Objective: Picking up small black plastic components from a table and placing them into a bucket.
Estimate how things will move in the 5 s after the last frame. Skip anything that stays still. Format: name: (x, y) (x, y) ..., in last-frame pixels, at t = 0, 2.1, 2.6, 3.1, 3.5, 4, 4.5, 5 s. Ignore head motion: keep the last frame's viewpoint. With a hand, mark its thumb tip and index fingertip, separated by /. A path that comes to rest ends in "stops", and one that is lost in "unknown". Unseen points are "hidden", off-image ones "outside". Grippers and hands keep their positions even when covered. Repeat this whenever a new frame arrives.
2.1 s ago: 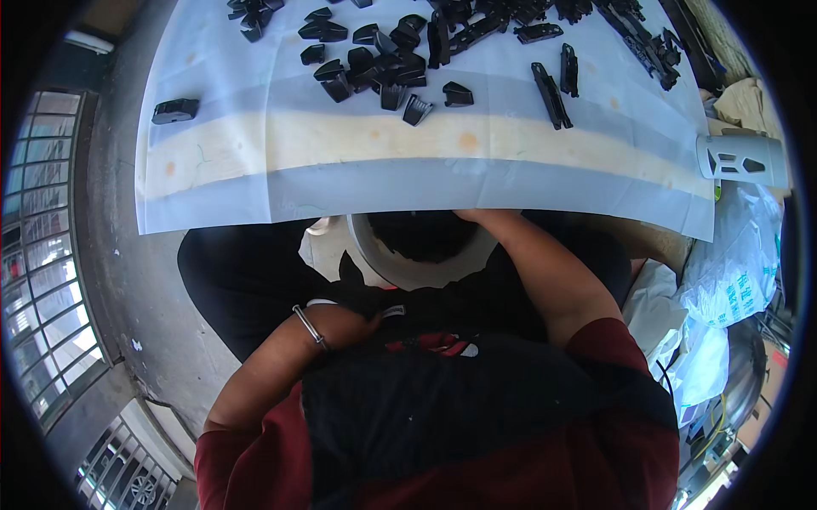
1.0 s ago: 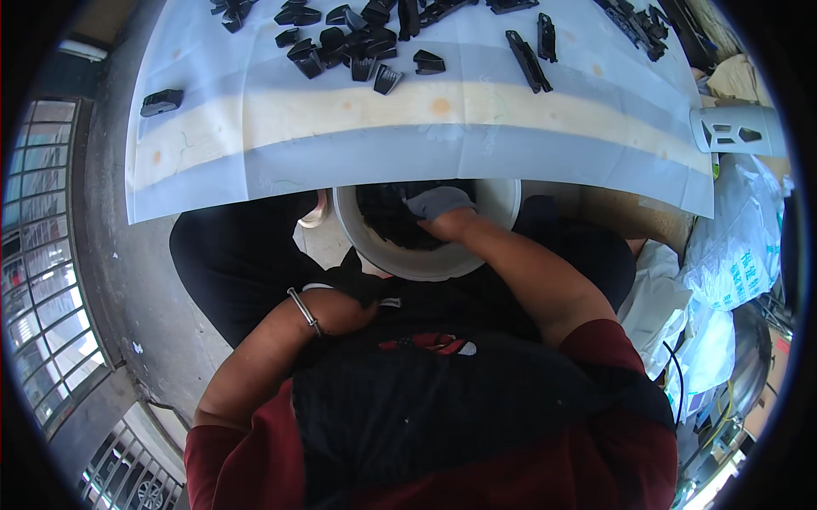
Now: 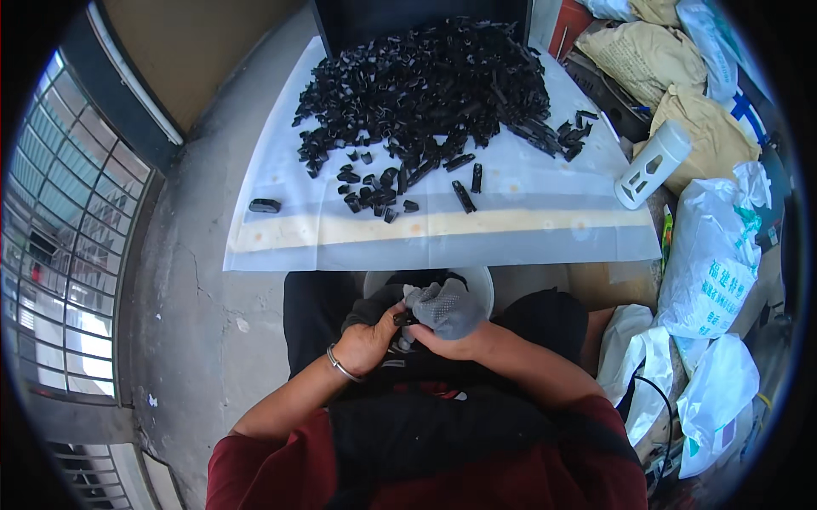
long black plastic clip: (463, 196) (443, 202) (426, 244) (420, 242) hidden hidden hidden hidden
long black plastic clip: (476, 178) (476, 178) (476, 178) (476, 178) (476, 178) (455, 190) (420, 242) (419, 242)
left hand: (398, 303)/(407, 291) (390, 223)/(391, 202) (415, 244)/(417, 245) (401, 228)/(404, 252) (401, 244)/(388, 250) (401, 217)/(402, 212) (413, 241)/(417, 239) (389, 225)/(399, 251)
right hand: (410, 326)/(409, 303) (449, 216)/(449, 205) (417, 264)/(418, 244) (431, 263)/(432, 250) (431, 248)/(433, 231) (459, 211)/(459, 194) (432, 256)/(427, 245) (429, 259)/(434, 247)

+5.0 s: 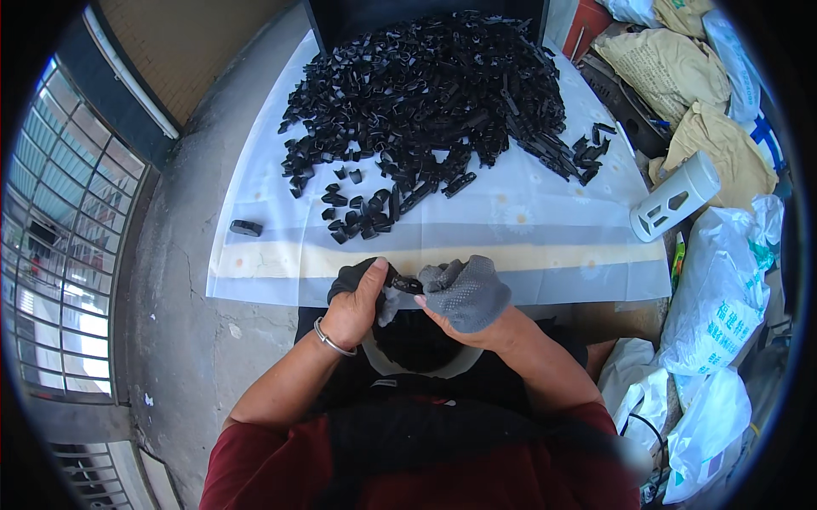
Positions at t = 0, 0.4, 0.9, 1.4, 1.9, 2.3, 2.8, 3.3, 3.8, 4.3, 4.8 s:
left hand: (377, 259)/(388, 285) (394, 282)/(392, 295) (364, 224)/(368, 213) (339, 235)/(336, 214) (336, 236)/(332, 221) (346, 233)/(342, 227) (393, 291)/(403, 302) (395, 287)/(400, 291) (392, 282)/(397, 303) (395, 292)/(377, 297) (391, 239)/(386, 230)
right hand: (420, 301)/(426, 286) (406, 310)/(410, 299) (436, 222)/(426, 207) (604, 136)/(609, 144) (519, 109)/(528, 107) (496, 129)/(497, 120) (410, 307)/(407, 290) (414, 307)/(424, 300) (417, 314)/(425, 298) (503, 214)/(510, 195) (489, 209)/(483, 195)

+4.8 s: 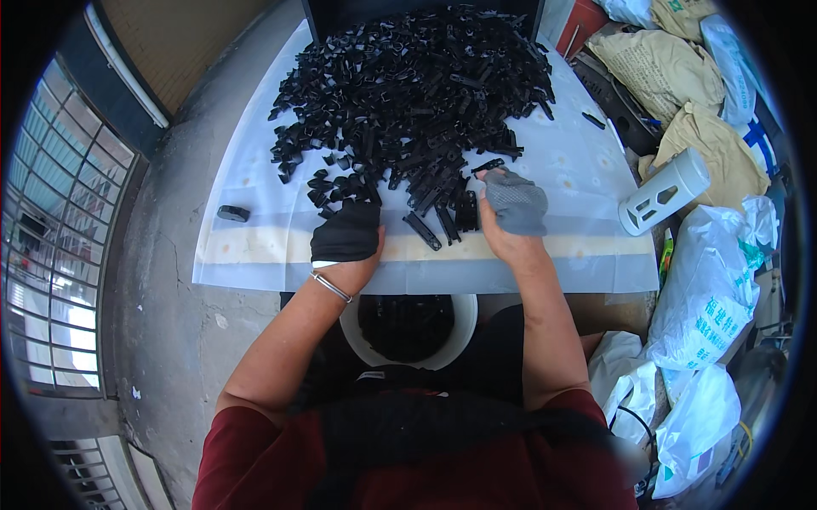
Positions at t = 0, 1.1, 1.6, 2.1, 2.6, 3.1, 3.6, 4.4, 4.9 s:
long black plastic clip: hidden (414, 269) (437, 242) (392, 262) (392, 278) (395, 282) hidden hidden hidden
long black plastic clip: hidden hidden hidden hidden hidden hidden hidden (424, 227) (392, 279)
small black plastic cap: hidden (392, 274) (378, 251) (378, 258) hidden hidden hidden hidden hidden
left hand: (378, 225)/(373, 217) (387, 276)/(380, 270) (375, 254)/(363, 250) (381, 269)/(376, 265) (381, 262)/(390, 277) (382, 264)/(382, 284) (362, 217)/(363, 202) (352, 245)/(348, 230) (379, 262)/(373, 248)
right hand: (476, 197)/(471, 183) (407, 282)/(411, 261) (430, 247)/(434, 239) (401, 278)/(388, 256) (393, 287)/(396, 275) (400, 297)/(396, 279) (435, 229)/(436, 218) (450, 236)/(442, 230) (399, 287)/(403, 275)

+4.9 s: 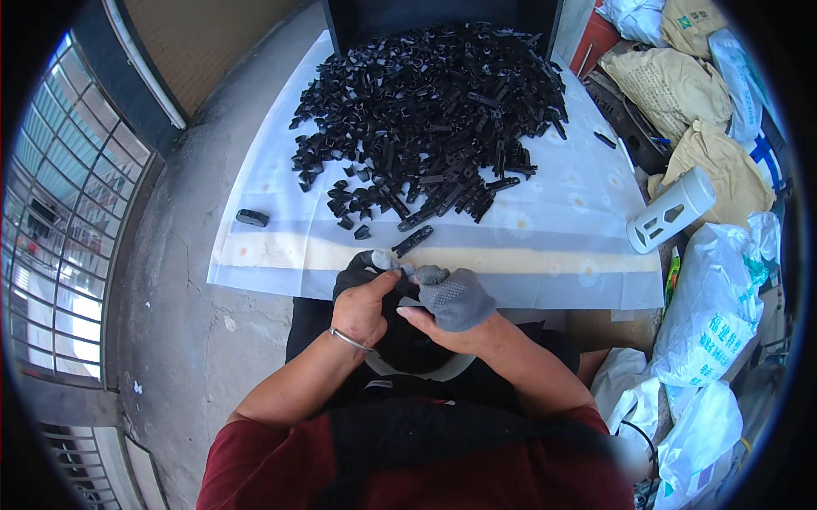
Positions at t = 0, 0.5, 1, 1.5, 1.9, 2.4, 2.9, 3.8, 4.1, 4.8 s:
long black plastic clip: (408, 291) (412, 282) (421, 301) (417, 327) (411, 329) hidden hidden hidden hidden hidden
long black plastic clip: hidden hidden hidden hidden hidden hidden hidden (424, 269) (418, 285) (402, 299)
small black plastic cap: hidden hidden hidden hidden hidden hidden hidden (377, 258) (388, 287) (390, 297)
left hand: (396, 273)/(390, 260) (406, 270)/(398, 259) (411, 290)/(426, 297) (401, 309)/(413, 314) (401, 311)/(405, 325) (369, 335)/(355, 339) (339, 354)/(335, 351) (372, 261)/(364, 252) (380, 287)/(372, 273) (389, 294)/(388, 297)
right hand: (415, 299)/(419, 288) (417, 291)/(423, 279) (422, 316)/(424, 296) (431, 343)/(433, 324) (425, 349)/(429, 331) (424, 344)/(426, 337) (384, 352)/(375, 328) (425, 283)/(426, 266) (417, 294)/(422, 279) (395, 313)/(398, 292)

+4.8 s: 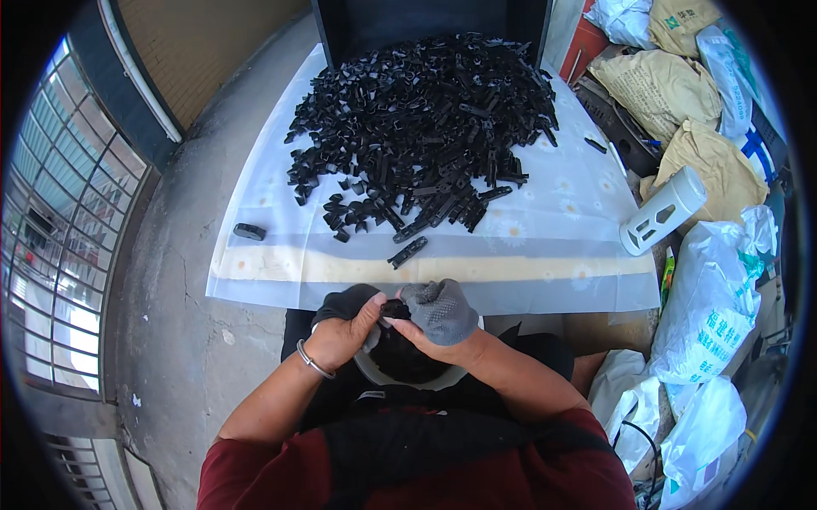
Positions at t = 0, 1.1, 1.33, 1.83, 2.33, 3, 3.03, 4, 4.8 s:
long black plastic clip: (408, 252) (404, 256) (405, 261) (408, 275) (403, 282) (401, 275) (400, 280) (396, 298) (401, 287)
left hand: (385, 304)/(384, 307) (343, 244)/(332, 237) (346, 248)/(351, 236) (381, 292)/(384, 282) (388, 289)/(389, 282) (388, 264)/(394, 261) (390, 262)/(396, 260) (388, 261)/(401, 276) (379, 272)/(385, 296)
right hand: (391, 323)/(393, 302) (396, 281)/(404, 261) (408, 272)/(407, 255) (401, 288)/(401, 264) (399, 293)/(404, 280) (400, 286)/(408, 273) (398, 286)/(405, 275) (400, 305)/(406, 287) (411, 303)/(419, 291)

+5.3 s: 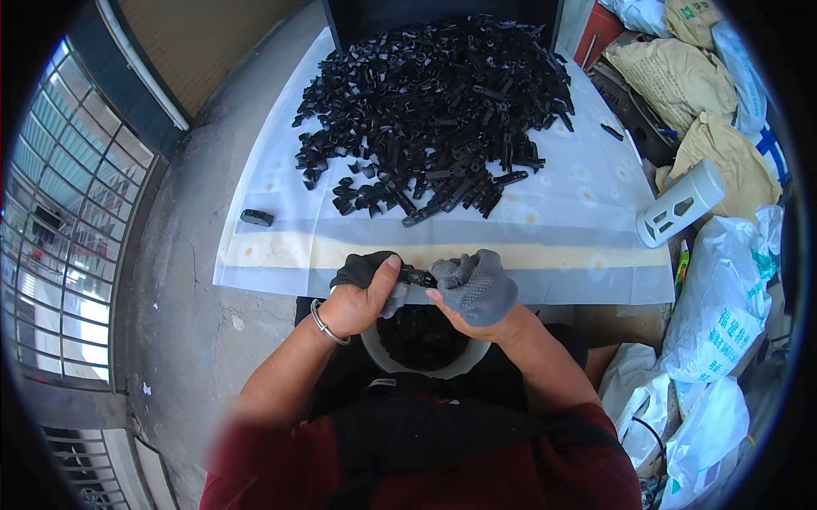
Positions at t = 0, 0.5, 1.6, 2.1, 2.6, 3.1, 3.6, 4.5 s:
long black plastic clip: hidden hidden (434, 223) (432, 228) (414, 293) (415, 297) (417, 273) hidden
left hand: (393, 259)/(394, 280) (399, 275)/(391, 291) (344, 165)/(341, 154) (378, 223)/(390, 212) (418, 289)/(424, 274) (421, 294)/(425, 273) (386, 258)/(391, 287) (377, 200)/(384, 188)
right hand: (429, 291)/(435, 277) (410, 304)/(409, 294) (455, 234)/(447, 226) (441, 247)/(443, 240) (430, 295)/(422, 279) (422, 307)/(417, 283) (426, 289)/(428, 272) (404, 217)/(397, 206)

